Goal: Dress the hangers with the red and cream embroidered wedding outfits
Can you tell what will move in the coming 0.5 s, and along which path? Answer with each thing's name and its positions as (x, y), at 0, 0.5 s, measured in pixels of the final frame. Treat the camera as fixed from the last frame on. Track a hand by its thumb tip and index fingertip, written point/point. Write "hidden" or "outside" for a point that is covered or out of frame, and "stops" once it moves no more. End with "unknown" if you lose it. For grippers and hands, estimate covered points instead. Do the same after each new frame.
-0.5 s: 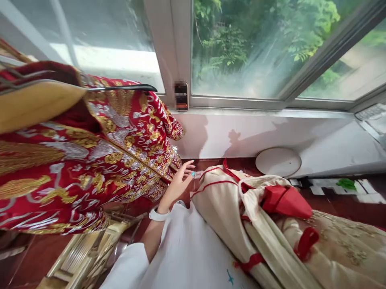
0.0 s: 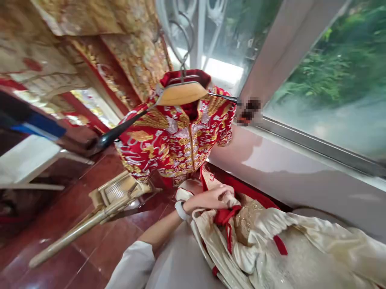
cream embroidered skirt with red trim: (271, 245) (204, 207)
left hand: (228, 203)/(233, 193) (161, 195)/(158, 187)

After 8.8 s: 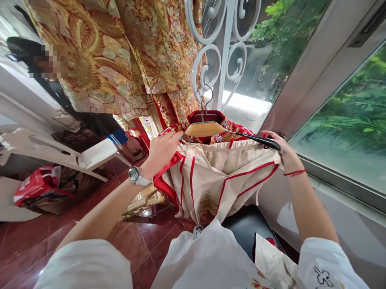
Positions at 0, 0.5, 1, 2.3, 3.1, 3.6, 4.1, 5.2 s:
cream embroidered skirt with red trim: (214, 177) (218, 177) (214, 176) (198, 172) (206, 165) stops
left hand: (176, 140)/(181, 135) (190, 139)/(191, 130) (248, 140)/(262, 134) (234, 148)/(241, 141) (207, 192)/(209, 197) (207, 207)/(208, 206) (205, 203)/(206, 205) (205, 188)/(199, 198)
right hand: (262, 140)/(261, 133) (273, 129)/(277, 115) (270, 129)/(273, 114) (226, 138)/(230, 128) (209, 194)/(214, 189) (208, 206)/(209, 204) (205, 205)/(205, 203) (212, 199)/(208, 199)

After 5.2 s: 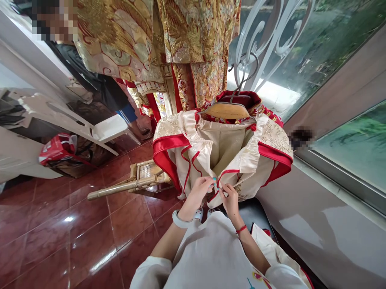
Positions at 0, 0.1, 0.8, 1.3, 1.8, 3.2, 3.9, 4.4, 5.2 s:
cream embroidered skirt with red trim: (221, 155) (221, 155) (220, 157) (223, 167) (222, 175) (219, 172) (214, 172) (221, 174) (221, 174)
left hand: (219, 178)/(211, 187) (220, 170)/(212, 179) (226, 147)/(216, 160) (222, 149)/(218, 160) (191, 140)/(196, 129) (164, 126)/(158, 132) (156, 137)/(154, 126) (174, 140)/(164, 121) (215, 170)/(215, 171)
right hand: (220, 189)/(217, 188) (220, 188)/(216, 191) (217, 185)/(218, 192) (215, 194)/(218, 200) (223, 203)/(222, 194) (285, 144)/(280, 122) (268, 149)/(275, 124) (284, 159)/(288, 135) (231, 174)/(226, 168)

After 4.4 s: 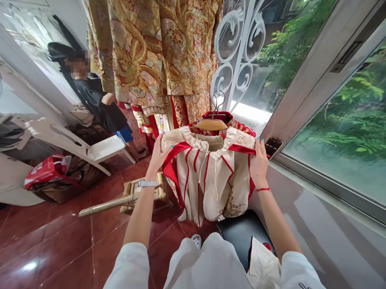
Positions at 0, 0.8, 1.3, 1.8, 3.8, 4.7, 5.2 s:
left hand: (171, 147)/(164, 133) (204, 169)/(204, 171) (215, 179)/(215, 189) (212, 194)/(207, 208) (220, 107)/(214, 99) (224, 104)/(210, 95) (204, 168)/(202, 180)
right hand: (256, 157)/(256, 140) (217, 170)/(213, 167) (208, 167)/(204, 169) (198, 142)/(202, 147) (200, 148)/(199, 154) (196, 148)/(199, 151) (192, 147)/(197, 152)

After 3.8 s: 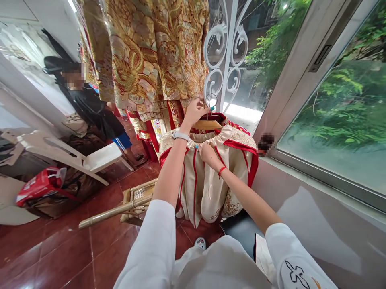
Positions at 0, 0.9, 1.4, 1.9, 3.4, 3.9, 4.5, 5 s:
left hand: (214, 107)/(207, 101) (217, 104)/(204, 97) (203, 165)/(202, 177) (206, 169)/(202, 184) (203, 159)/(202, 169) (213, 160)/(204, 171) (191, 155)/(195, 154) (202, 149)/(209, 145)
right hand: (198, 148)/(198, 153) (194, 148)/(197, 150) (190, 147)/(195, 151) (192, 141)/(197, 143) (208, 144)/(204, 148) (202, 150)/(195, 149) (206, 150)/(195, 152) (207, 154)/(202, 156)

